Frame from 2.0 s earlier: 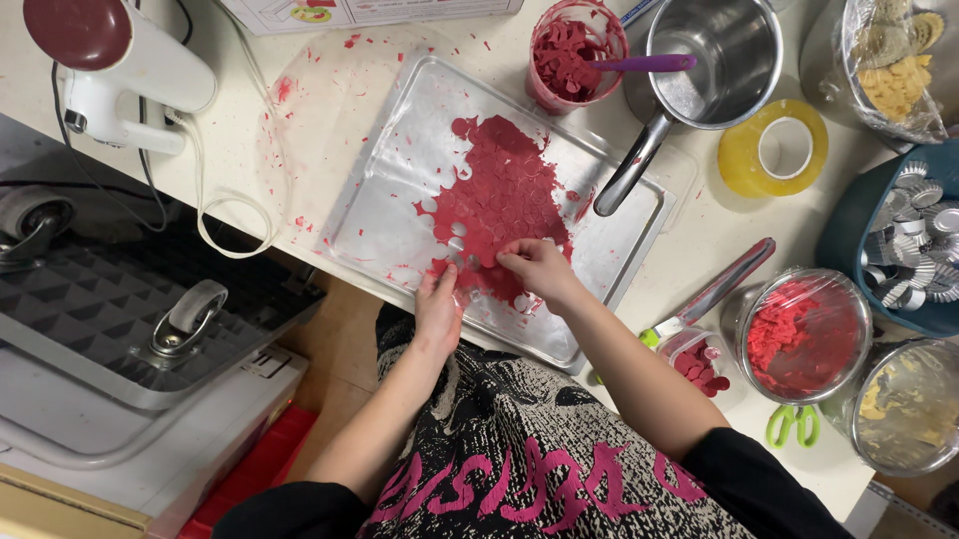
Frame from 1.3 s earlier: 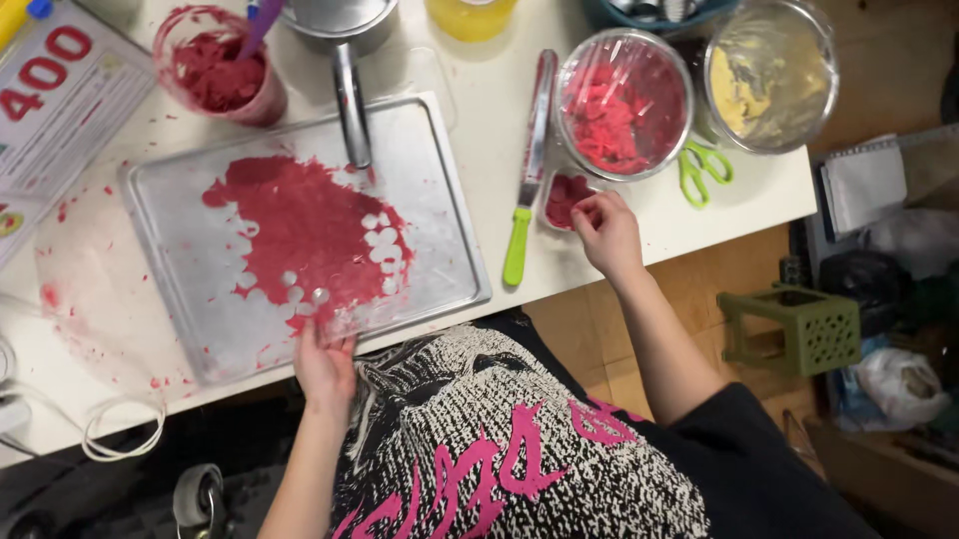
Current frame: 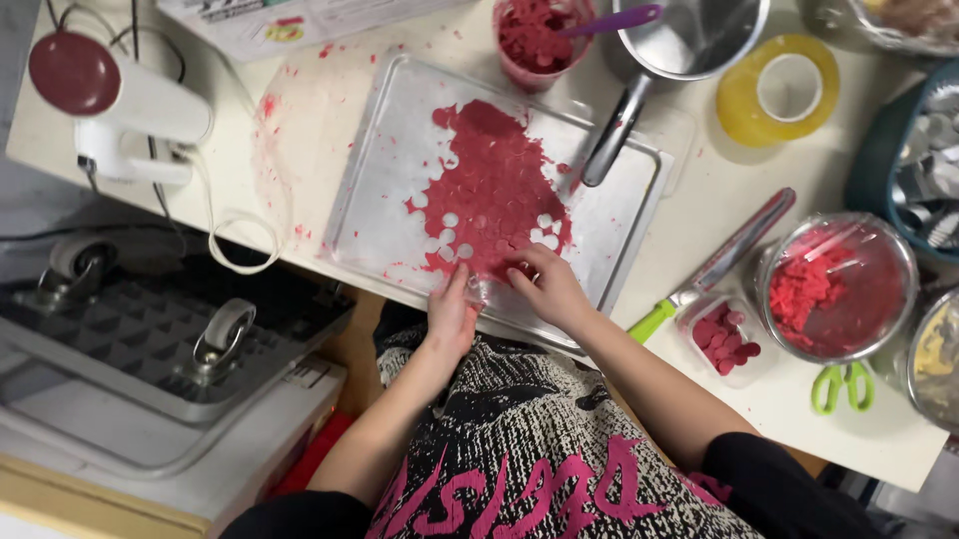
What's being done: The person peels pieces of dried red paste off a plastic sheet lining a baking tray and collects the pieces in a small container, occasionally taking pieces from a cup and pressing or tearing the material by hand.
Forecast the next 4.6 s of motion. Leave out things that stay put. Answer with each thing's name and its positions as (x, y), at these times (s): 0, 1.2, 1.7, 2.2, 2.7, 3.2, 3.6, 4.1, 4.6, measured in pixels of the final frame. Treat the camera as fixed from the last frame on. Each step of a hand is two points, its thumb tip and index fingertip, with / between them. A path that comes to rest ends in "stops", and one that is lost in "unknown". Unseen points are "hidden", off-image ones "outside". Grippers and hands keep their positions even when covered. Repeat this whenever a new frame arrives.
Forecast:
red paste scrap: hidden hidden hidden hidden (506, 260) (570, 259) (568, 203) (560, 23) hidden
left hand: (463, 263)/(468, 257) (467, 268)/(470, 265) (470, 266)/(474, 261) (473, 265)/(477, 255) (472, 265)/(475, 255) (454, 264)/(462, 257) (453, 260)/(460, 251) (451, 267)/(458, 255) (451, 255)/(458, 240)
right hand: (511, 273)/(507, 260) (486, 283)/(493, 253) (484, 275)/(488, 253) (490, 269)/(489, 263) (507, 259)/(510, 252) (587, 260)/(583, 266) (578, 202)/(573, 204) (570, 38)/(560, 12) (561, 203)/(556, 194)

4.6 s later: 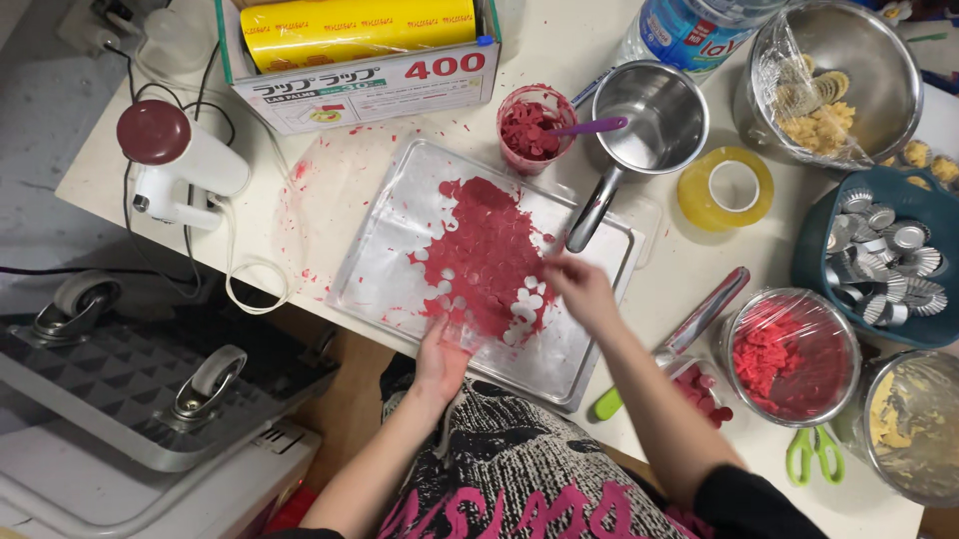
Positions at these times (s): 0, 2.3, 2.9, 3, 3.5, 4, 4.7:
clear plastic sheet with dried red paste: (484, 255) (491, 225) (491, 225) (491, 225) (492, 237) (501, 251) (498, 263)
left hand: (445, 314)/(452, 300) (466, 232)/(463, 229) (461, 186)/(466, 156) (458, 184)/(461, 164) (470, 199)/(477, 178) (470, 200)/(466, 208) (468, 210)/(464, 217)
right hand: (548, 272)/(543, 264) (527, 276)/(530, 269) (477, 387)/(487, 380) (476, 383)/(485, 376) (484, 291)/(490, 285) (466, 250)/(471, 242) (447, 240)/(461, 217)

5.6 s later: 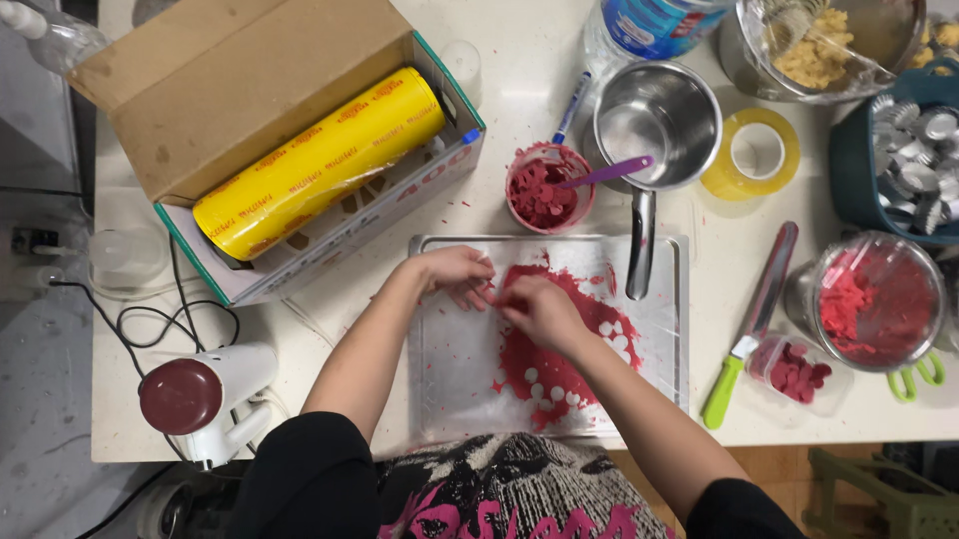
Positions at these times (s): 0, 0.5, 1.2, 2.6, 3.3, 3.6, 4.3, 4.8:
small red paste disc: (496, 299) (559, 320) (539, 341) (791, 358) hidden hidden hidden hidden
left hand: (495, 274)/(494, 280) (503, 284)/(497, 268) (530, 358)/(532, 348) (554, 367)/(555, 358) (519, 169)/(501, 160) (530, 173)/(544, 149) (486, 253)/(487, 216) (510, 260)/(512, 260)
right hand: (506, 317)/(507, 305) (566, 318)/(559, 316) (556, 339)/(543, 331) (785, 366)/(791, 363) (741, 402)/(739, 394) (721, 434)/(720, 426) (545, 311)/(541, 311) (534, 289)/(529, 286)

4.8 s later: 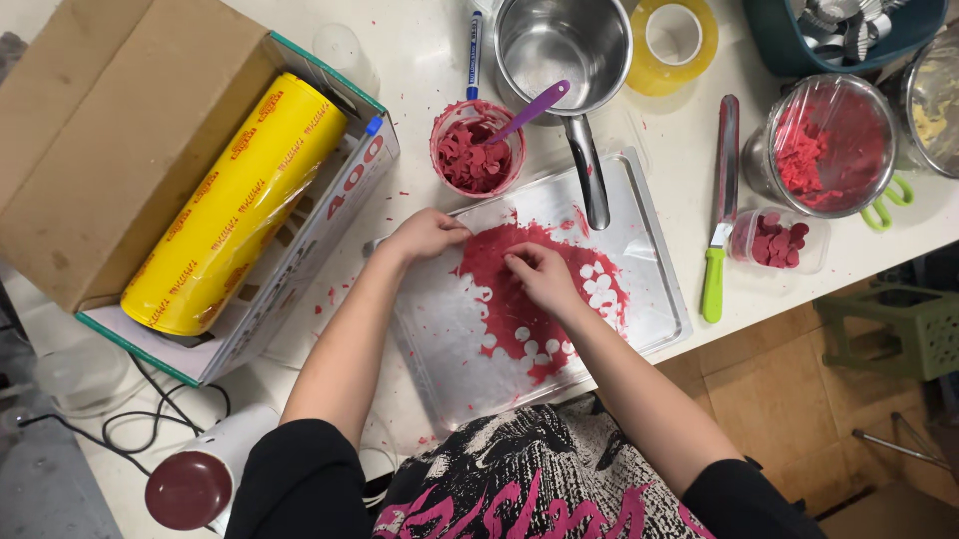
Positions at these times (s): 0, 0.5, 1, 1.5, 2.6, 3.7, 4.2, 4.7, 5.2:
small red paste disc: hidden hidden hidden hidden hidden (535, 282) (788, 232) (779, 234) hidden
left hand: (473, 234)/(475, 233) (466, 240)/(472, 245) (472, 241)/(477, 245) (471, 242)/(477, 245) (473, 241)/(485, 237) (459, 240)/(461, 233) (428, 239)/(406, 215) (421, 245)/(401, 229) (457, 222)/(449, 214)
right hand: (505, 254)/(500, 253) (484, 272)/(489, 255) (483, 271)/(482, 255) (486, 270)/(480, 256) (496, 267)/(475, 256) (541, 299)/(538, 280) (784, 244)/(785, 233) (783, 261)/(769, 241) (634, 294)/(627, 282)

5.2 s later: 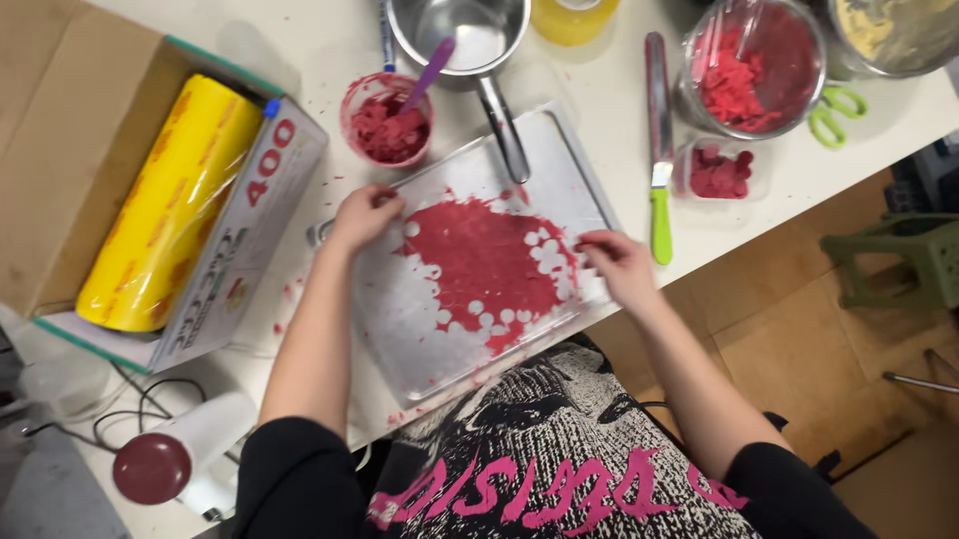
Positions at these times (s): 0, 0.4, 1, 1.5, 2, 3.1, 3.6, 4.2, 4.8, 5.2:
clear plastic sheet with dried red paste: (479, 264) (488, 270) (496, 278) (497, 277) (496, 269) (493, 278) (496, 279) (496, 277) (498, 276) (494, 267)
red paste scrap: hidden hidden hidden hidden hidden hidden hidden hidden (450, 234) (462, 161)
left hand: (407, 201)/(401, 195) (437, 209)/(430, 223) (446, 216)/(449, 224) (450, 214)/(457, 213) (442, 204)/(448, 208) (445, 222)/(450, 232) (449, 223)/(453, 233) (450, 226)/(456, 236) (450, 224)/(456, 233) (446, 207)/(440, 196)
right hand: (586, 246)/(579, 235) (478, 234)/(475, 224) (454, 236)/(449, 219) (459, 233)/(457, 224) (427, 127)/(412, 122) (459, 247)/(447, 220) (462, 254)/(447, 229) (459, 248)/(451, 233) (465, 242)/(457, 233) (464, 169)/(467, 165)

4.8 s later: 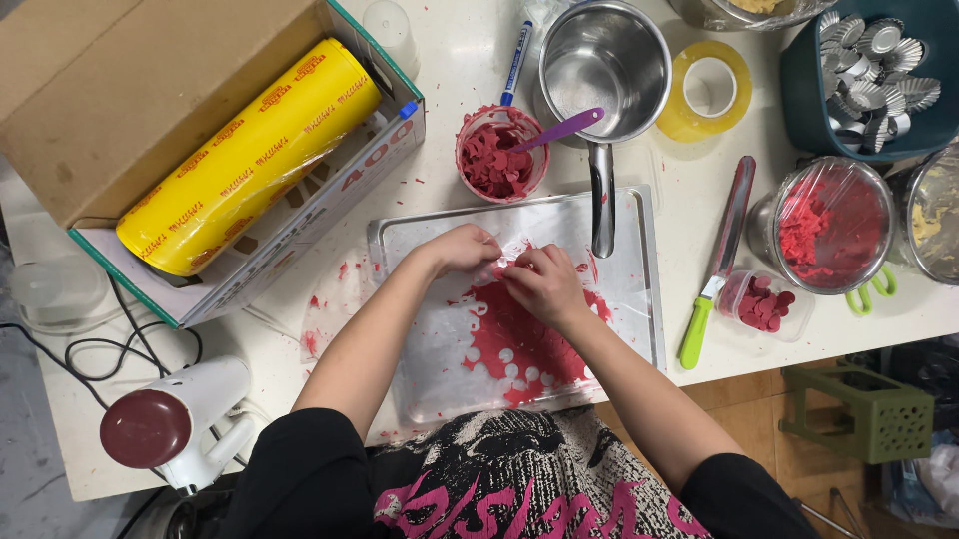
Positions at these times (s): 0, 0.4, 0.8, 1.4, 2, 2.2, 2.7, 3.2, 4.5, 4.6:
red paste scrap: (501, 269) (543, 209) (516, 146) hidden hidden hidden hidden hidden hidden hidden
left hand: (497, 255)/(498, 265) (503, 240)/(498, 226) (429, 290)/(423, 268) (429, 363)/(427, 346) (472, 381)/(469, 366) (515, 344)/(510, 326) (531, 320)/(531, 304) (528, 316)/(530, 301) (478, 176)/(471, 151) (472, 209)/(463, 189)
right hand: (511, 281)/(508, 272) (542, 217)/(546, 214) (516, 156)/(513, 147) (554, 209)/(551, 178) (562, 332)/(565, 315) (558, 327)/(560, 318) (583, 314)/(582, 310) (584, 315)/(576, 312) (523, 152)/(517, 135) (527, 156)/(523, 135)

